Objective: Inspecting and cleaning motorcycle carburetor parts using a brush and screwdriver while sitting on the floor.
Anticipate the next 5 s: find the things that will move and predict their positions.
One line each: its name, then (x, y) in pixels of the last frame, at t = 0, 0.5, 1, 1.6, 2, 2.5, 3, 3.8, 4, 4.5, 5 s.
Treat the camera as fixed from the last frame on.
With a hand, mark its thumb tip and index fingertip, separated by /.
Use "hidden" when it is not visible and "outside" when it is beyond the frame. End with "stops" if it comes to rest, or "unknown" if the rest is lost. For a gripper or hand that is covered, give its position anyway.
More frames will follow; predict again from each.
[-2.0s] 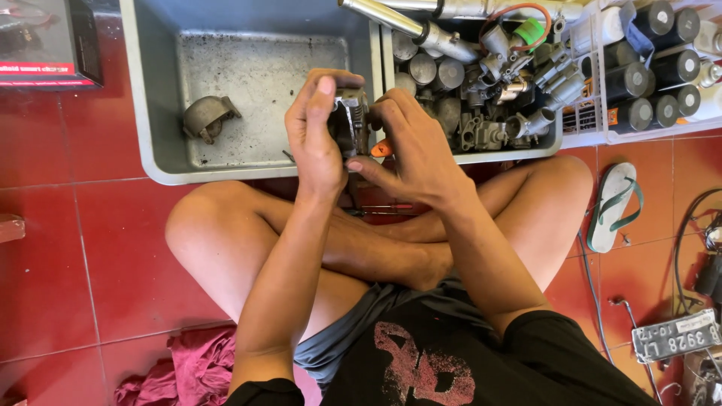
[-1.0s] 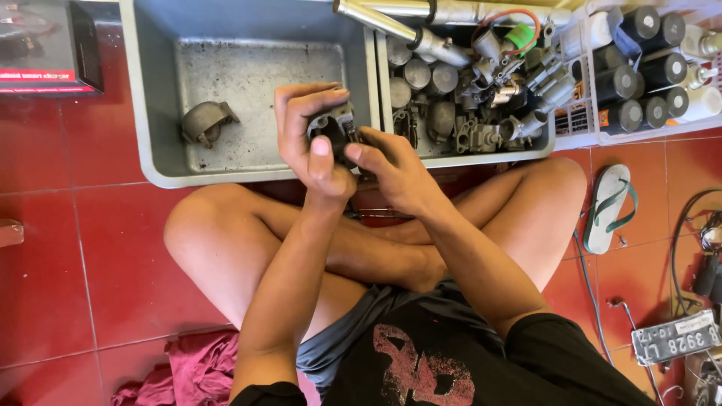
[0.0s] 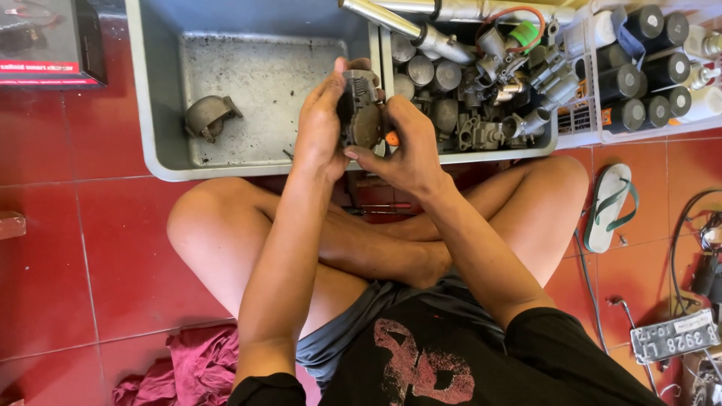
round gray metal carburetor part with spring: (361, 111) (362, 119) (371, 127) (356, 113) (364, 127) (367, 124) (373, 117) (402, 120) (418, 122) (419, 128) (399, 112)
orange-handled paintbrush: (391, 138) (453, 117) (442, 115) (417, 158) (439, 144) (452, 165) (414, 140) (411, 158) (422, 154) (445, 155) (416, 132)
left hand: (337, 67)/(367, 64) (346, 70)/(378, 76) (359, 81)/(382, 92) (336, 68)/(361, 67) (350, 78)/(371, 88) (349, 68)/(376, 75) (377, 90)/(375, 72) (381, 99)/(411, 91) (410, 95)/(438, 98) (408, 81)/(416, 98) (384, 92)/(399, 83)
right hand: (351, 152)/(376, 124) (457, 84)/(441, 126) (424, 86)/(425, 123) (393, 134)/(398, 158) (404, 130)/(417, 164) (444, 143)/(434, 173) (381, 153)/(384, 104) (396, 154)/(401, 156) (410, 150)/(407, 154) (424, 148)/(431, 153) (399, 131)/(404, 140)

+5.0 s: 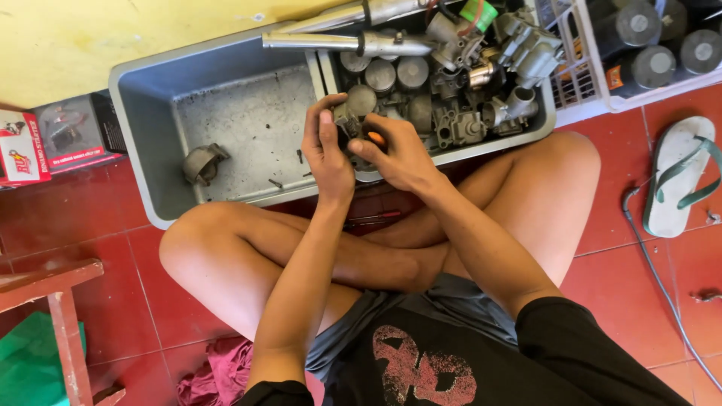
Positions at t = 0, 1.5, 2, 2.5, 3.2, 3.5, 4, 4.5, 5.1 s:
round gray metal carburetor part with spring: (347, 124) (349, 115) (339, 120) (337, 124) (327, 110) (330, 103) (334, 110) (342, 115) (339, 121)
orange-handled paintbrush: (376, 138) hidden hidden (372, 151) (396, 134) (395, 136) (388, 144) (380, 151) (382, 156)
left hand: (320, 113)/(340, 97) (338, 119)/(338, 90) (310, 119)/(317, 91) (304, 126)/(309, 99) (295, 102)/(319, 91) (298, 116)/(319, 78) (310, 117)/(314, 82) (309, 115)/(317, 86) (306, 111)/(317, 87)
right hand: (348, 145)/(371, 147) (350, 156)/(361, 117) (357, 155)/(345, 114) (343, 151)/(351, 114) (366, 137)/(359, 106) (368, 129)/(368, 96) (358, 158)/(357, 95) (343, 155)/(359, 97) (342, 166)/(360, 94)

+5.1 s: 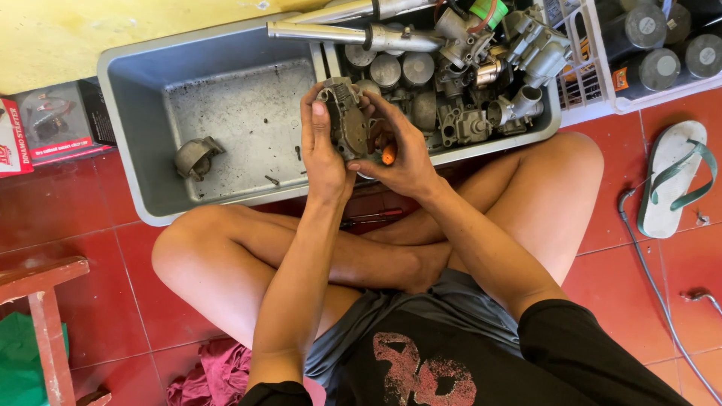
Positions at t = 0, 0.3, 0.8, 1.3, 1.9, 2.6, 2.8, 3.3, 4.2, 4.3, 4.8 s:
round gray metal carburetor part with spring: (346, 117) (348, 116) (348, 117) (348, 118) (348, 124) (354, 128) (350, 134) (335, 124) (352, 125) (351, 126) (349, 130)
left hand: (313, 105)/(325, 81) (308, 105)/(331, 80) (315, 110)/(333, 84) (312, 107)/(337, 86) (316, 105)/(346, 90) (333, 121)/(339, 94) (337, 119)/(343, 92) (317, 117)/(315, 82) (325, 106)/(343, 91) stops
right hand: (347, 164)/(369, 90) (350, 162)/(373, 90) (347, 163)/(374, 91) (347, 161)/(376, 94) (346, 161)/(374, 92) (344, 167)/(381, 94) (343, 171)/(376, 99) (350, 162)/(355, 118) (352, 155)/(363, 141) (349, 155)/(362, 142) (344, 155)/(361, 135)

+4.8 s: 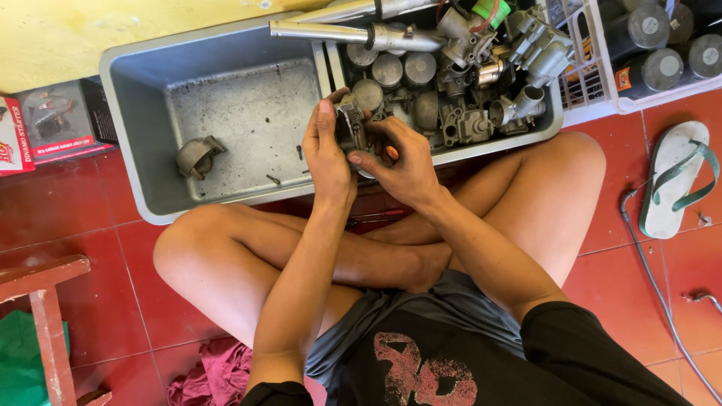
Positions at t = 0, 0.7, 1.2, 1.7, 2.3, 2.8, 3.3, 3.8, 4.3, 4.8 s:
round gray metal carburetor part with spring: (351, 127) (348, 125) (349, 127) (351, 127) (350, 126) (350, 125) (350, 124) (350, 125) (335, 116) (339, 133)
orange-handled paintbrush: (391, 151) (389, 142) (392, 146) (389, 148) (392, 149) (389, 147) (393, 147) (392, 149) (425, 135) (431, 135)
left hand: (323, 101)/(342, 91) (322, 101)/(343, 92) (322, 101)/(342, 88) (320, 100)/(341, 91) (322, 103)/(343, 89) (322, 100)/(343, 89) (321, 100)/(342, 87) (324, 99)/(341, 88) (293, 95)/(338, 81) (286, 112)/(341, 82)
right hand: (346, 152)/(363, 133) (347, 151)/(364, 135) (345, 153)/(362, 136) (345, 156)/(363, 128) (348, 154)/(362, 137) (349, 152)/(363, 131) (350, 153)/(361, 135) (351, 150)/(363, 132) (408, 110)/(393, 110) (415, 109)/(399, 124)

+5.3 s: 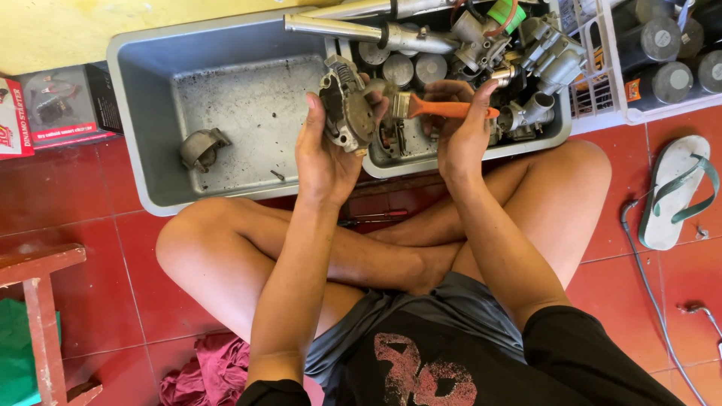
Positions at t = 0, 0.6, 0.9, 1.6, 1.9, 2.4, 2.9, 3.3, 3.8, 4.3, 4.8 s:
round gray metal carburetor part with spring: (346, 107) (340, 115) (341, 122) (342, 126) (333, 129) (319, 123) (275, 175) (225, 156) (178, 145) (159, 162) (173, 157)
orange-handled paintbrush: (434, 108) (434, 120) (437, 100) (389, 153) (413, 142) (394, 165) (410, 136) (323, 135) (296, 108) (281, 92) (281, 92)
left hand: (307, 97)/(350, 79) (305, 97)/(336, 77) (294, 94)/(337, 76) (301, 96)/(340, 85) (296, 99)/(330, 87) (283, 106)/(321, 88) (274, 176)/(280, 146) (239, 143)/(199, 117) (130, 144)/(158, 121) (119, 168)/(144, 131) (139, 164)/(166, 124)
right hand: (498, 87)/(433, 92) (499, 87)/(434, 108) (456, 95)/(442, 90) (388, 165)/(383, 153) (407, 143)/(409, 141) (388, 170)/(388, 158) (413, 136)/(405, 131) (252, 168)/(260, 145) (211, 105)/(219, 91) (328, 139)/(328, 142) (315, 158)/(319, 147)

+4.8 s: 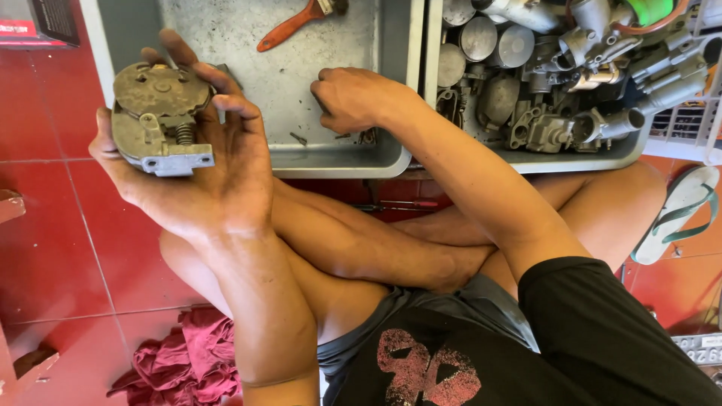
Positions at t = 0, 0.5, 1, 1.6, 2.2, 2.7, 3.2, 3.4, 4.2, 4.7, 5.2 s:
round gray metal carburetor part with spring: (161, 117) (168, 113) (105, 127) (125, 118) (265, 132) (398, 171) (459, 157) (464, 163) (472, 202) (410, 143) (448, 159)
small metal fastener: hidden hidden hidden hidden hidden (477, 187) (515, 166) (527, 160) (508, 148) (414, 72) (429, 91)
left hand: (104, 127)/(145, 52) (114, 119)/(157, 47) (67, 135)/(103, 60) (63, 137)/(92, 58) (195, 129)/(204, 19) (339, 156)/(397, 81) (418, 130)/(459, 94) (436, 135)/(451, 98) (511, 166)/(506, 155) (401, 90)/(410, 75) (420, 118)/(424, 91)
right hand: (330, 117)/(335, 102) (315, 76)/(311, 77) (346, 108)/(348, 100) (365, 94)/(371, 101) (339, 95)/(334, 79) (495, 201)/(496, 167) (513, 186)/(523, 176) (527, 174)/(538, 162) (501, 160)/(523, 152) (446, 135)/(461, 75) (446, 187)/(469, 123)

